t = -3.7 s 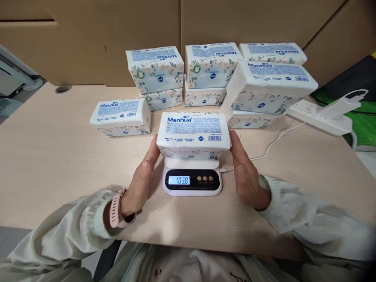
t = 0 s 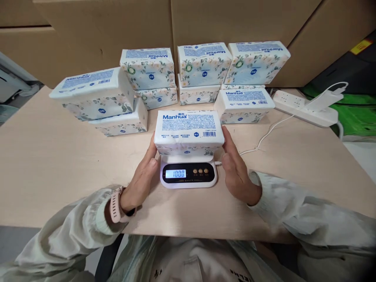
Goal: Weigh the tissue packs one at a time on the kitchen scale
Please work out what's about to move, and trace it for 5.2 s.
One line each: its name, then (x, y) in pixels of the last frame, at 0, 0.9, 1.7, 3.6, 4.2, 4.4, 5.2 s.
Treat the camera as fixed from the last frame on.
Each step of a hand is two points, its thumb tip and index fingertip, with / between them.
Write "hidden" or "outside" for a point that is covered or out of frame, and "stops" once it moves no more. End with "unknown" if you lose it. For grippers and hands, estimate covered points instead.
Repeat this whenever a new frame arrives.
white floral Manhua tissue pack: (189, 133) (177, 99) stops
white floral Manhua tissue pack: (244, 106) (244, 106) (244, 106) (244, 106) (244, 105) (232, 104) (191, 132)
left hand: (155, 159)/(163, 128) (151, 156)/(160, 127) (153, 161)/(162, 134) (174, 115)/(175, 82) unknown
right hand: (220, 157)/(225, 126) (222, 153)/(224, 125) (216, 158)/(219, 128) (247, 85)/(226, 78) (278, 99)/(262, 99) (270, 117)/(263, 94) (225, 157)/(226, 127)

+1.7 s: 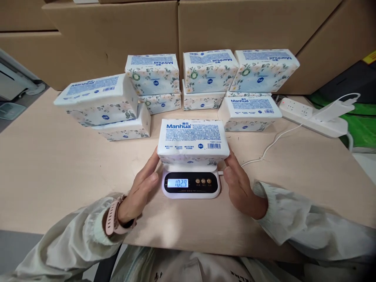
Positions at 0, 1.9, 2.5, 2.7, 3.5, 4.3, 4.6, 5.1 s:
white floral Manhua tissue pack: (250, 113) (250, 113) (249, 113) (238, 114) (195, 141) stops
left hand: (156, 172)/(165, 143) (179, 130)/(181, 93) unknown
right hand: (220, 169)/(224, 138) (256, 98)/(233, 89) (285, 110)/(269, 108) (279, 131)/(271, 106) (229, 169)/(232, 138) stops

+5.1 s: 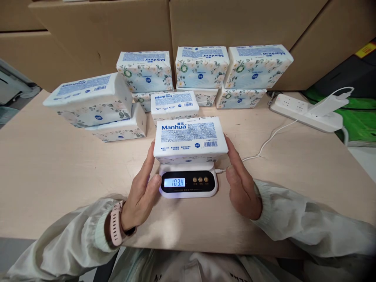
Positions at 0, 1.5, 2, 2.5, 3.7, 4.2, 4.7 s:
white floral Manhua tissue pack: (258, 67) (258, 67) (257, 67) (314, 42) (187, 136) stops
left hand: (159, 175)/(155, 141) (208, 107)/(212, 64) (238, 86)/(236, 68) (236, 116)/(261, 57) (150, 170)/(142, 139) (149, 170)/(145, 138) (149, 169)/(146, 139)
right hand: (225, 167)/(228, 136) (296, 44)/(269, 47) unknown

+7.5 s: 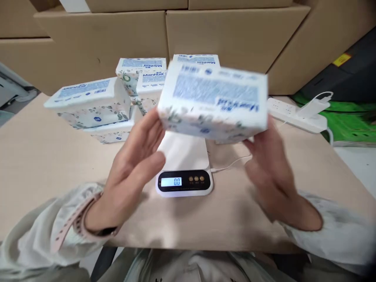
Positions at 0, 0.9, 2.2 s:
white floral Manhua tissue pack: (213, 102) (182, 140) (182, 140)
left hand: (174, 147)/(171, 98) (137, 172)/(145, 144) (137, 172)/(147, 146)

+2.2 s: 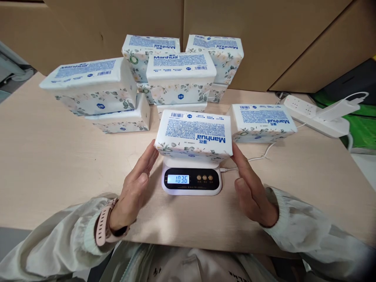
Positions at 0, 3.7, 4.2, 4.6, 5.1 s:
white floral Manhua tissue pack: (219, 55) (198, 139) stops
left hand: (144, 169)/(155, 140) (165, 165)/(167, 129) (142, 158)/(149, 129) (140, 157)/(150, 128) (144, 157)/(153, 131)

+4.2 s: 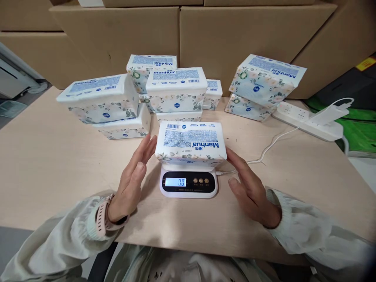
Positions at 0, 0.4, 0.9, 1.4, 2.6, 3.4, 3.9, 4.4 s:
white floral Manhua tissue pack: (190, 143) (190, 143) (190, 143) (190, 143) (190, 143) (237, 129) (258, 120) (258, 120)
left hand: (141, 160)/(148, 134) (139, 159)/(149, 134) (142, 159)/(151, 136) (142, 159)/(153, 137) (142, 160)/(154, 138) (224, 135)/(232, 125) (224, 112)/(226, 86) (151, 93)/(168, 88)
right hand: (226, 181)/(227, 150) (225, 180)/(225, 151) (225, 179)/(225, 150) (226, 179)/(226, 150) (224, 179)/(225, 151) (241, 146)/(255, 124) (269, 138)/(283, 117) (204, 78)/(194, 74)

